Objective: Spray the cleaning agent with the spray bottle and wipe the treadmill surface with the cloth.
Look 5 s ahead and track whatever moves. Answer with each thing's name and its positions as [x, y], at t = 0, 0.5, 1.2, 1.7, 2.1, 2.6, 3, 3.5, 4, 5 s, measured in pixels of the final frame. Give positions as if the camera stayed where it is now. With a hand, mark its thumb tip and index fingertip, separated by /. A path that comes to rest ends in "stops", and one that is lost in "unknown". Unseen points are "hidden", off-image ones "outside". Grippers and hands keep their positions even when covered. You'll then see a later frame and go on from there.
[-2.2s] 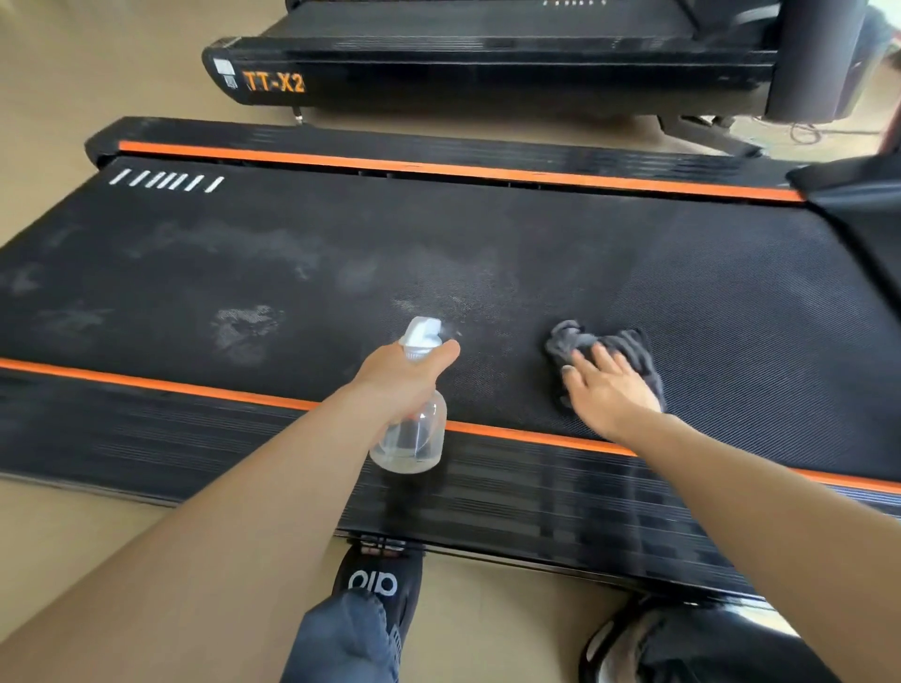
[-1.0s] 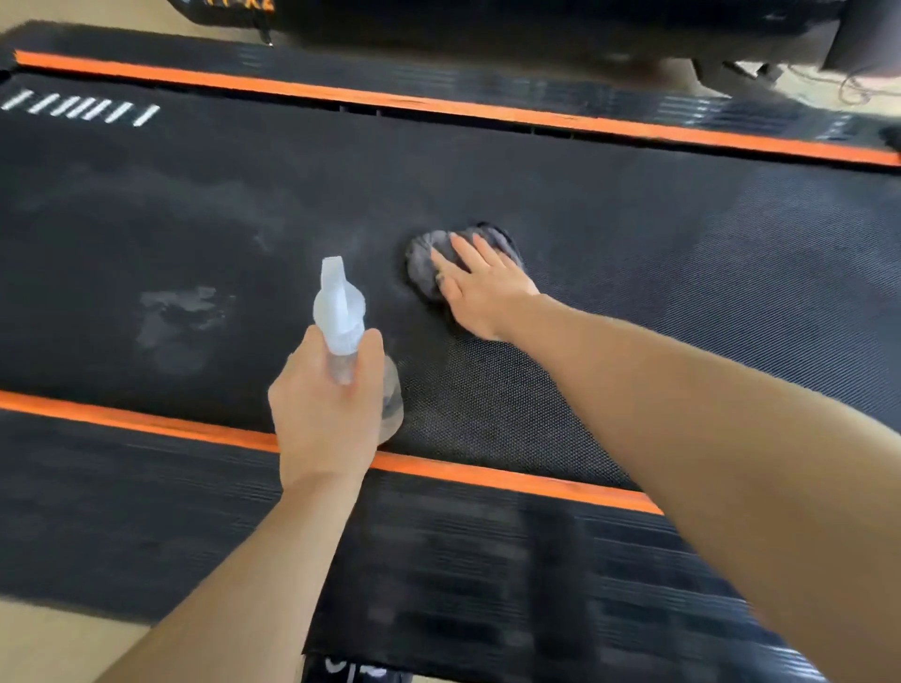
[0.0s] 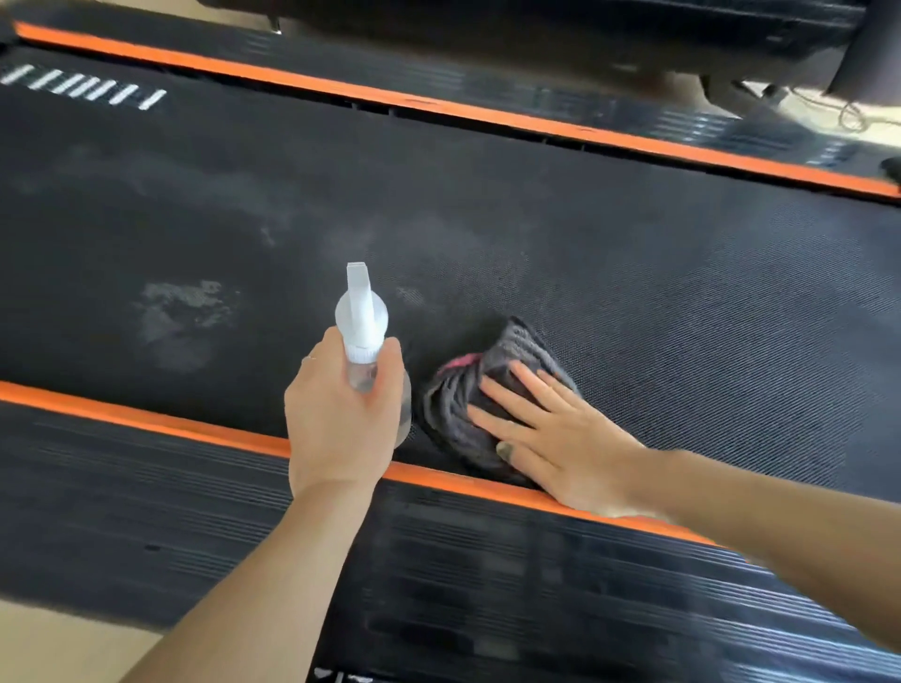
clear spray bottle with white nozzle: [369, 366] [368, 366] [369, 365] [369, 365] [371, 365] [365, 365] [323, 357] [283, 455] [281, 550] [317, 445]
dark gray cloth: [493, 397] [519, 313] [532, 398] [567, 309] [616, 366] [536, 412] [442, 385] [557, 429] [558, 415] [572, 409]
left hand: [381, 342]/[372, 361] [379, 340]/[369, 366] [378, 340]/[371, 371] [376, 340]/[369, 367] [378, 342]/[369, 376] [372, 337]/[369, 363] [331, 318]/[327, 330] [345, 416]/[345, 404] [355, 460]/[337, 468] [353, 345]/[349, 384]
right hand: [505, 441]/[468, 408] [514, 356]/[504, 342] [539, 452]/[521, 445] [554, 336]/[546, 309] [574, 377]/[579, 340] [555, 459]/[515, 422] [419, 422]/[385, 403] [550, 484]/[519, 461] [568, 438]/[541, 403] [554, 439]/[535, 400]

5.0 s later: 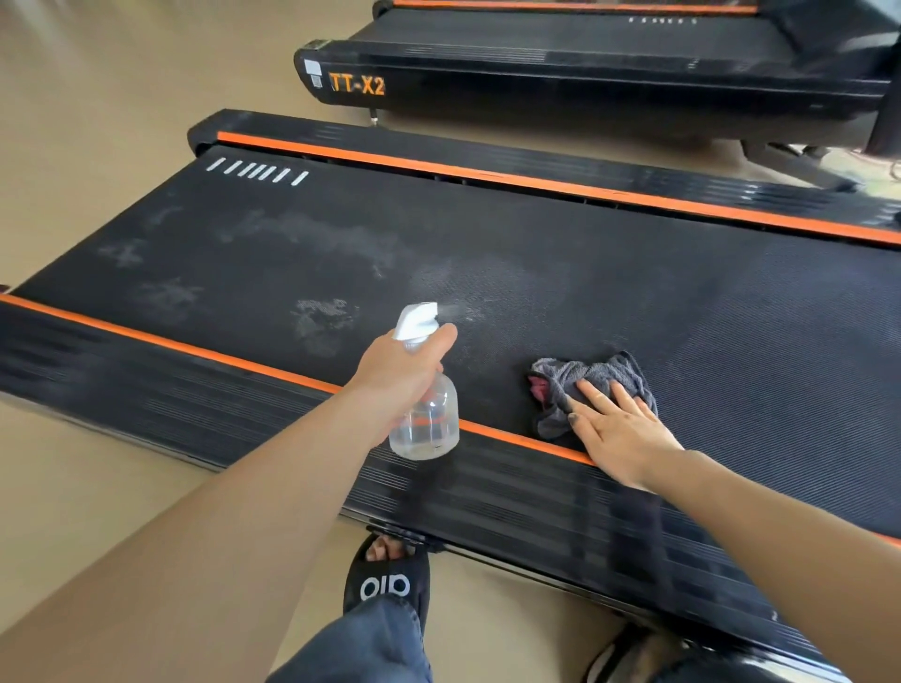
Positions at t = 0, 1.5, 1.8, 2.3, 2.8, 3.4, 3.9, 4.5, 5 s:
clear spray bottle with white nozzle: [422, 387] [352, 363] [340, 369] [336, 369] [344, 365] stops
dark gray cloth: [591, 394] [423, 349] [505, 393] [405, 347] [456, 365] [467, 381] [466, 357] [467, 324] [515, 372]
left hand: [448, 327]/[441, 355] [373, 359]/[358, 367] [385, 379]/[350, 367] [379, 386]/[341, 375] [386, 380]/[344, 360] stops
right hand: [576, 412]/[565, 389] [409, 364]/[390, 350] [514, 424]/[487, 417] [395, 374]/[372, 368] [457, 376]/[440, 371] [476, 395]/[454, 387] [464, 372]/[468, 371] [463, 307]/[470, 309] [506, 357]/[521, 369]

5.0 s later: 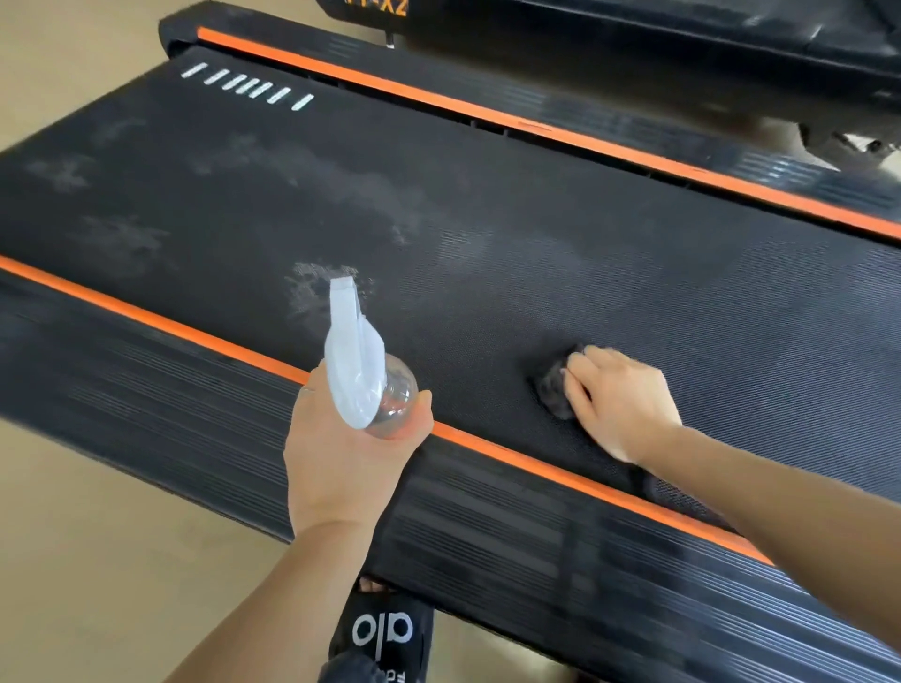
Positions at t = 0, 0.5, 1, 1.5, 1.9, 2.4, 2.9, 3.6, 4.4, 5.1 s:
clear spray bottle with white nozzle: [369, 369] [379, 367] [413, 298] [419, 317] [438, 383] [371, 348] [244, 318] [218, 330] [149, 350] [125, 333]
dark gray cloth: [574, 387] [464, 345] [544, 295] [542, 367] [556, 392] [449, 302] [520, 279] [478, 329] [325, 325] [350, 344]
left hand: [429, 399]/[368, 371] [433, 396]/[382, 371] [450, 331]/[427, 337] [465, 347]/[442, 361] [498, 308]/[450, 364] [437, 314]/[424, 320] [321, 252]/[311, 272] [257, 246]/[253, 292] [186, 255]/[159, 311] [187, 254]/[112, 282]
right hand: [567, 368]/[580, 384] [448, 358]/[460, 362] [530, 296]/[538, 306] [541, 351]/[552, 360] [551, 407]/[561, 412] [418, 317]/[422, 313] [502, 269]/[512, 277] [473, 328]/[486, 346] [294, 296]/[308, 297] [338, 330]/[357, 333]

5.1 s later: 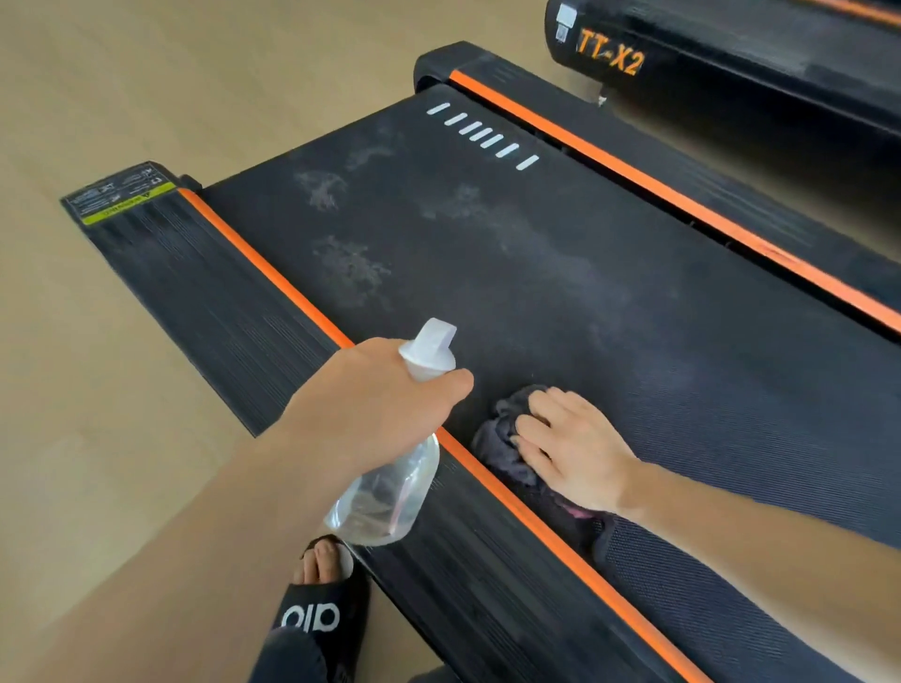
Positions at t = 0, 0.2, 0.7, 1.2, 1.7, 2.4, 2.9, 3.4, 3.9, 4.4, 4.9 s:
clear spray bottle with white nozzle: [397, 444] [412, 439] [489, 421] [522, 420] [583, 438] [580, 452] [473, 482] [410, 563] [293, 492] [247, 352] [234, 288]
dark gray cloth: [527, 448] [496, 324] [568, 430] [572, 472] [621, 452] [609, 498] [599, 382] [550, 402] [530, 407] [449, 373] [445, 377]
left hand: [458, 371]/[406, 398] [474, 368]/[424, 397] [547, 358]/[506, 380] [582, 359]/[544, 383] [646, 382]/[613, 405] [638, 390]/[599, 414] [542, 406]/[482, 437] [502, 458]/[480, 481] [350, 402]/[346, 434] [288, 280]/[278, 319] [268, 223]/[263, 262]
right hand: [520, 430]/[535, 437] [497, 312]/[505, 317] [557, 396]/[570, 408] [555, 468]/[573, 484] [592, 418]/[595, 434] [597, 495]/[608, 514] [596, 375]/[601, 389] [555, 394]/[563, 400] [521, 405]/[534, 412] [452, 371]/[467, 388] [452, 370]/[463, 389]

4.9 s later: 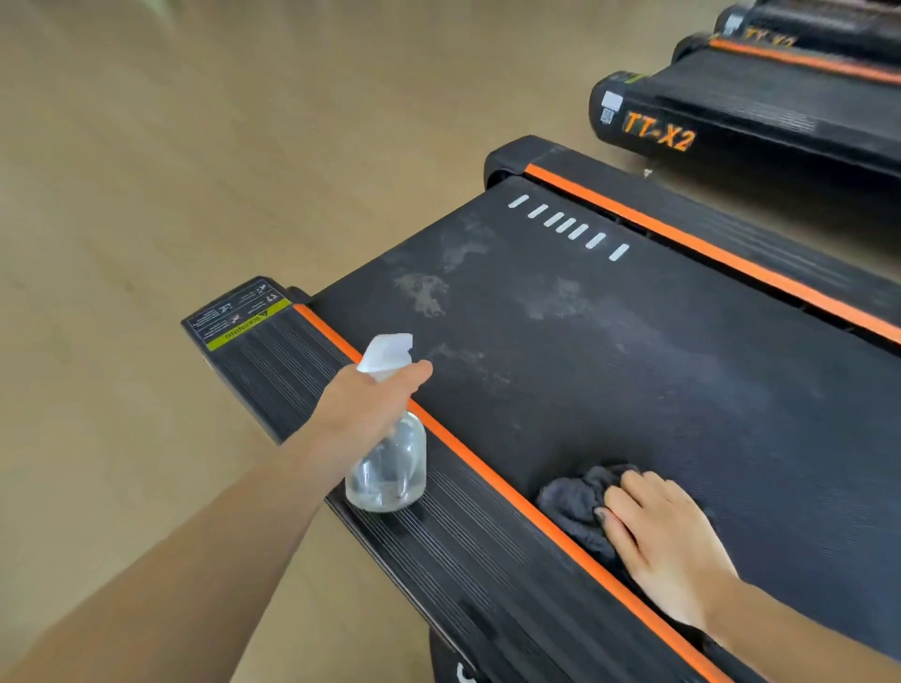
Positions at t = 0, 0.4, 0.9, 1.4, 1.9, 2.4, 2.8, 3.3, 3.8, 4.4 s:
clear spray bottle with white nozzle: [386, 430] [386, 364] [367, 348] [367, 349] [368, 354] [367, 346] stops
dark gray cloth: [598, 510] [486, 416] [454, 383] [420, 310] [449, 348] [480, 405] [469, 253] [457, 374] [468, 371] [464, 334]
left hand: [423, 361]/[407, 395] [416, 317]/[407, 316] [384, 345]/[384, 311] [386, 345]/[385, 330] [382, 339]/[379, 319] stops
right hand: [608, 504]/[620, 524] [485, 414]/[497, 421] [456, 385]/[471, 394] [406, 307]/[418, 313] [435, 332]/[447, 339] [474, 391]/[491, 398] [463, 257]/[483, 271] [441, 367]/[454, 358] [451, 355]/[468, 371] [446, 317]/[460, 335]

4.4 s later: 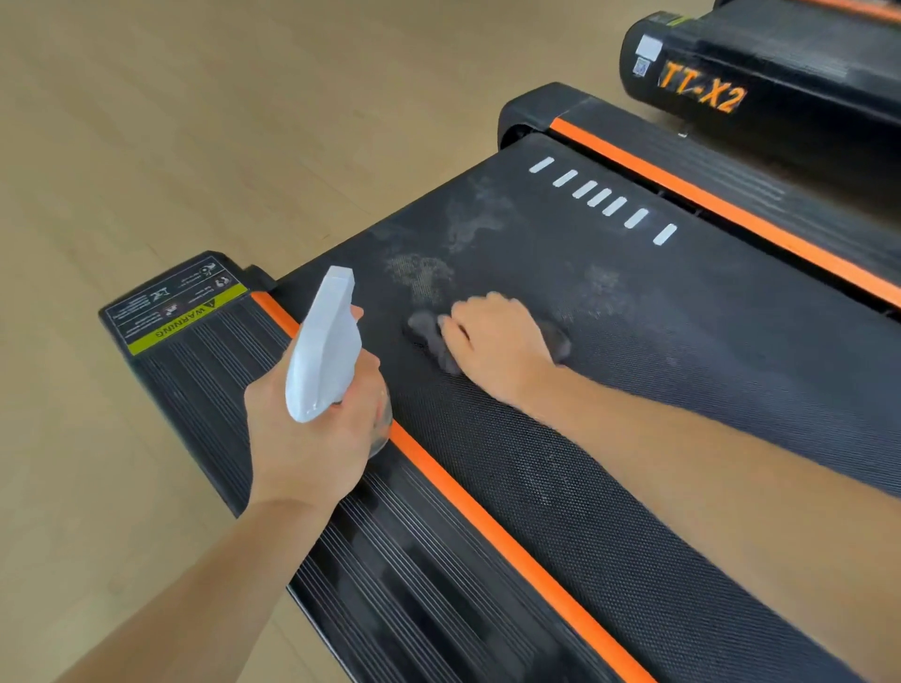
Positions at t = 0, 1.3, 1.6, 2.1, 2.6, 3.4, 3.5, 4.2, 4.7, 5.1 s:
clear spray bottle with white nozzle: [341, 369] [316, 293] [324, 302] [289, 306] [316, 290] [291, 306] [287, 304] [311, 254] [315, 259] [310, 253]
dark gray cloth: [473, 338] [442, 365] [445, 372] [434, 353] [433, 350] [456, 233] [453, 237] [452, 268] [475, 266] [454, 211]
left hand: [365, 364]/[368, 325] [373, 235]/[366, 272] [374, 238]/[368, 274] [337, 238]/[338, 265] [366, 229]/[365, 257] [342, 254]/[347, 278] [333, 254]/[341, 280] [321, 215]/[336, 238] [323, 224]/[337, 241] [325, 224]/[327, 229]
right hand: [451, 316]/[469, 340] [410, 335]/[437, 359] [418, 345]/[444, 370] [417, 319]/[437, 342] [411, 319]/[438, 336] [431, 206]/[447, 209] [426, 208]/[442, 216] [409, 238]/[424, 255] [439, 232]/[455, 252] [479, 169]/[478, 193]

